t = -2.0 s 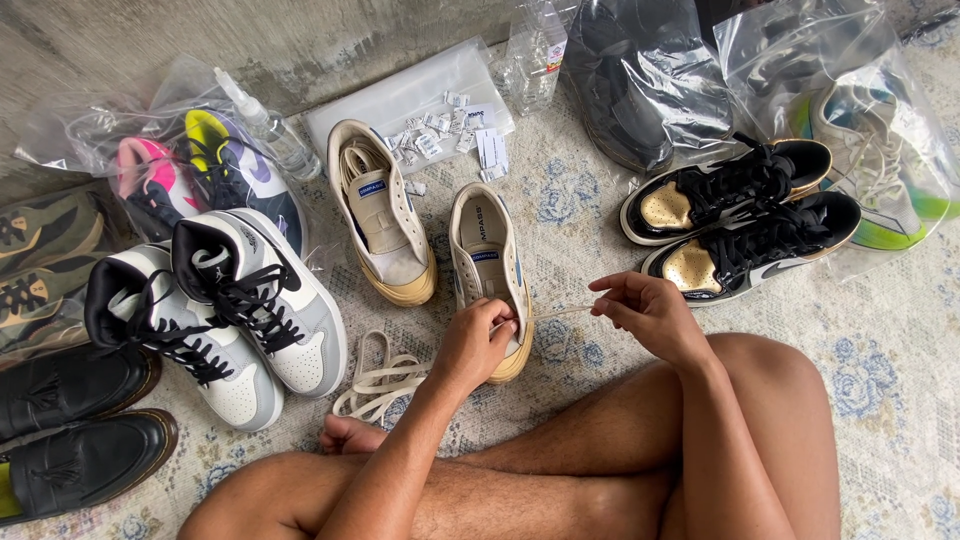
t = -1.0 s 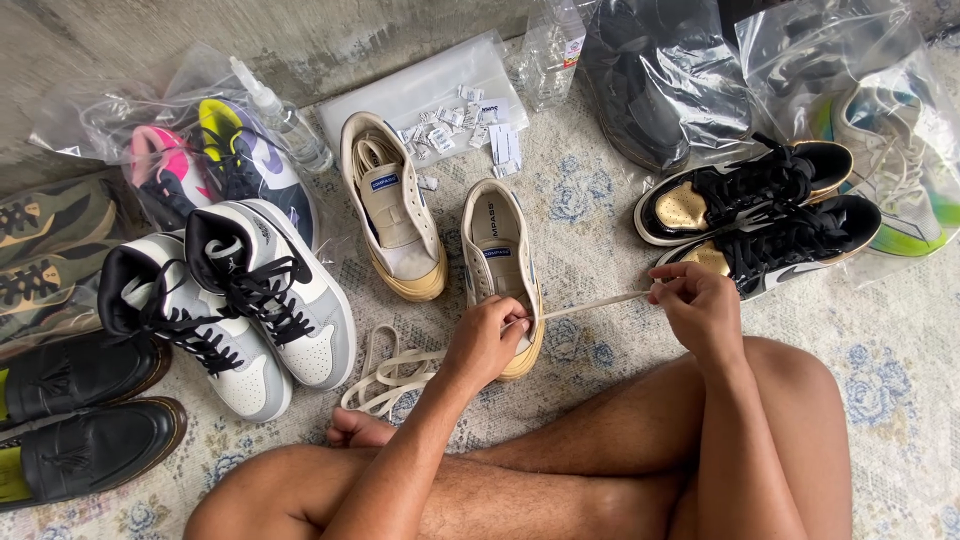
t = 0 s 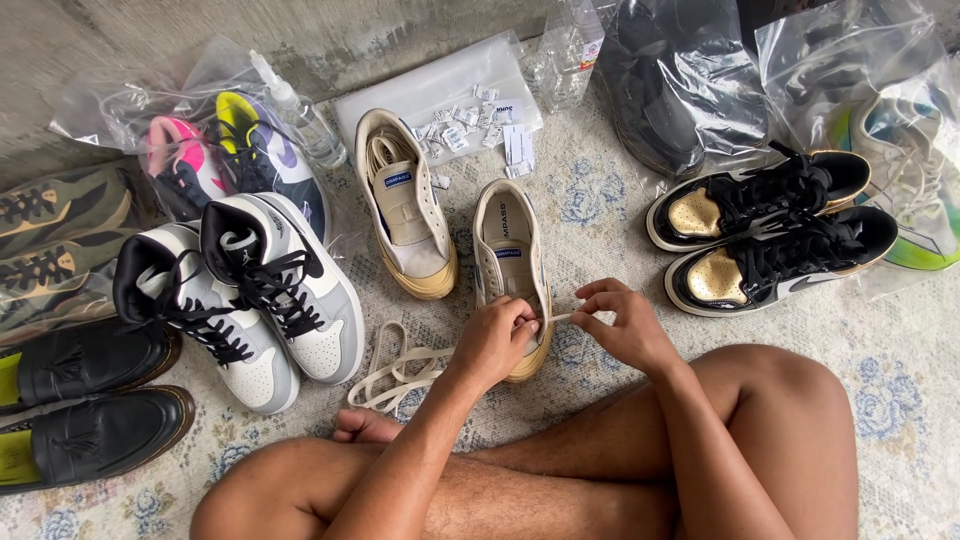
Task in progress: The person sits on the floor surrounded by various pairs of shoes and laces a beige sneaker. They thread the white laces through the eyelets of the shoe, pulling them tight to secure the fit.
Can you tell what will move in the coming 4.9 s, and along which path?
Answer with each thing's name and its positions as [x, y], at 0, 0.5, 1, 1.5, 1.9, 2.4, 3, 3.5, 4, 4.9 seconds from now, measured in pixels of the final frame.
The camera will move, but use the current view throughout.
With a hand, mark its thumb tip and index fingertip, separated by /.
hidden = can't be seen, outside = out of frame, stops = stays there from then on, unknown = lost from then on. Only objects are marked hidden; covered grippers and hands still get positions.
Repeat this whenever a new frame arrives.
white shoelace: [402, 370] [398, 372] [501, 331] [511, 361] [531, 360] [542, 351] [554, 346] [542, 350] [563, 315] [536, 335]
left hand: [534, 328]/[532, 326] [529, 333]/[528, 333] [460, 351]/[464, 363] [512, 369]/[505, 389] [531, 371]/[527, 386] [466, 360]/[466, 380] [531, 363]/[531, 376] [531, 355]/[530, 364] [461, 318]/[463, 331] [511, 335]/[518, 330]
right hand: [578, 318]/[578, 321] [534, 323]/[544, 309] [539, 322]/[546, 308] [557, 317]/[532, 309] [544, 362]/[541, 384] [620, 334]/[623, 356] [570, 317]/[565, 311] [533, 355]/[542, 372] [604, 306]/[610, 321] [549, 333]/[541, 351]

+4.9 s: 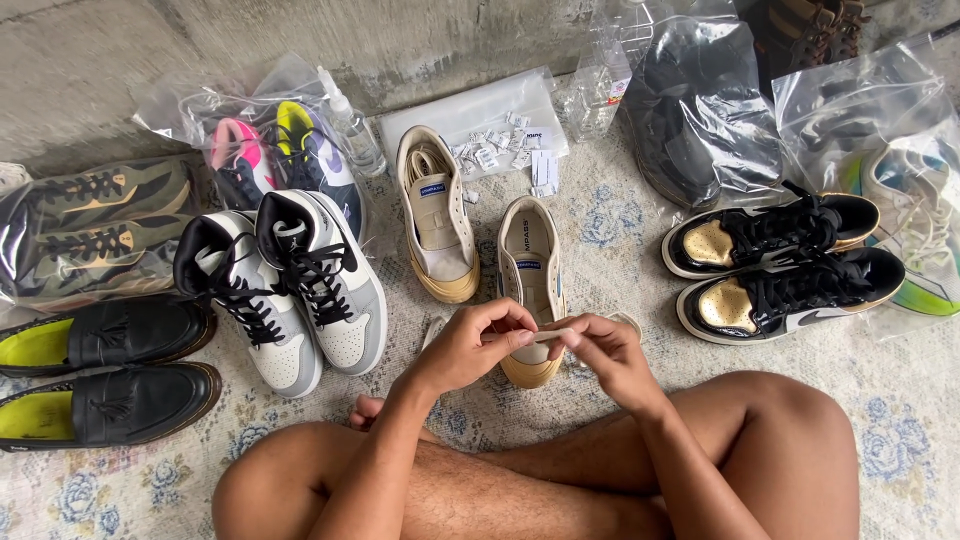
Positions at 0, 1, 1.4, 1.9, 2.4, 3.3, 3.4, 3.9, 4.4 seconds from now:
white shoelace: [552, 334] [589, 342] [597, 341] [598, 338] [655, 348] [641, 347] [642, 343] [638, 332] [638, 331]
left hand: [529, 332]/[535, 329] [478, 337]/[485, 342] [473, 332]/[462, 350] [483, 328]/[468, 346] [527, 348]/[528, 361] [554, 358]/[537, 359] [539, 358]/[531, 359] [525, 316]/[500, 309] [487, 318]/[492, 317]
right hand: [564, 333]/[556, 350] [642, 339]/[652, 351] [664, 350]/[672, 363] [607, 313]/[614, 297] [553, 352]/[540, 340] [539, 354]/[525, 343] [530, 355]/[520, 345] [533, 329]/[533, 325] [521, 329]/[517, 323]

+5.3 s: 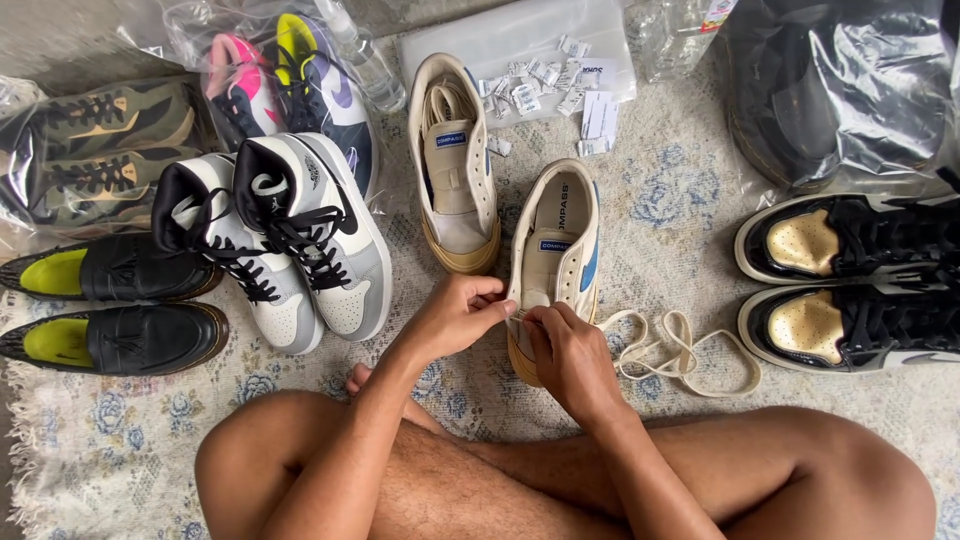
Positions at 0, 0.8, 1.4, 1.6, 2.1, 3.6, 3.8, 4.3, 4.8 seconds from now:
white shoelace: [675, 354] [665, 347] [655, 353] [660, 353] [668, 353] [663, 357] [663, 357] [663, 364] [662, 366]
left hand: [508, 307]/[515, 301] [506, 322]/[516, 307] [480, 320]/[502, 318] [455, 314]/[478, 312] [504, 332]/[505, 315] [508, 329]/[505, 321] [505, 329]/[497, 334] [434, 320]/[422, 336] [499, 338]/[499, 334]

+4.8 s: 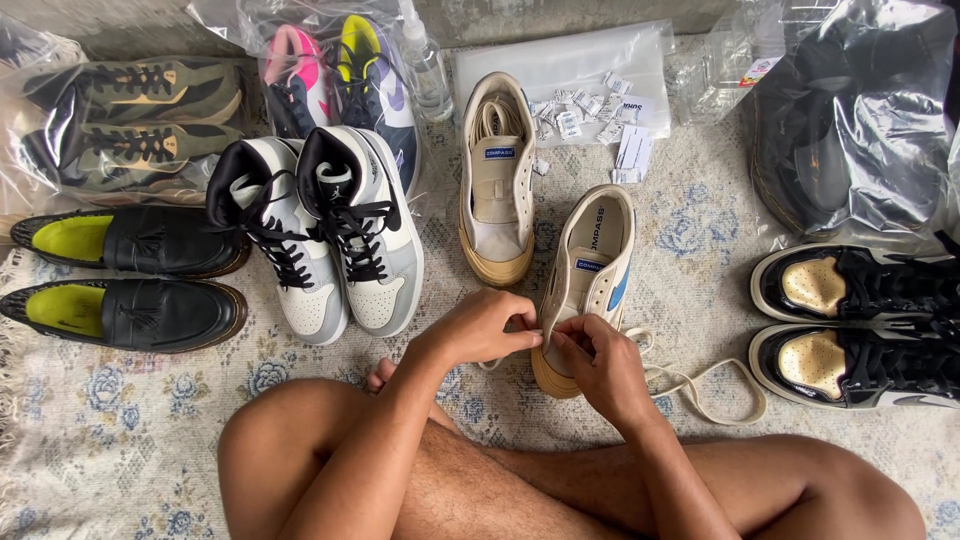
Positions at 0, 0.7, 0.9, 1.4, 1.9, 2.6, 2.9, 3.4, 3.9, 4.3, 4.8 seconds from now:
left hand: [535, 344]/[532, 340] [543, 335]/[535, 332] [538, 334]/[534, 333] [545, 332]/[535, 330] [524, 325]/[533, 328] [544, 331]/[542, 331] [539, 334]/[542, 333] [525, 324]/[528, 322] [543, 339]/[541, 329] [562, 335]/[546, 319] [551, 324]/[544, 319]

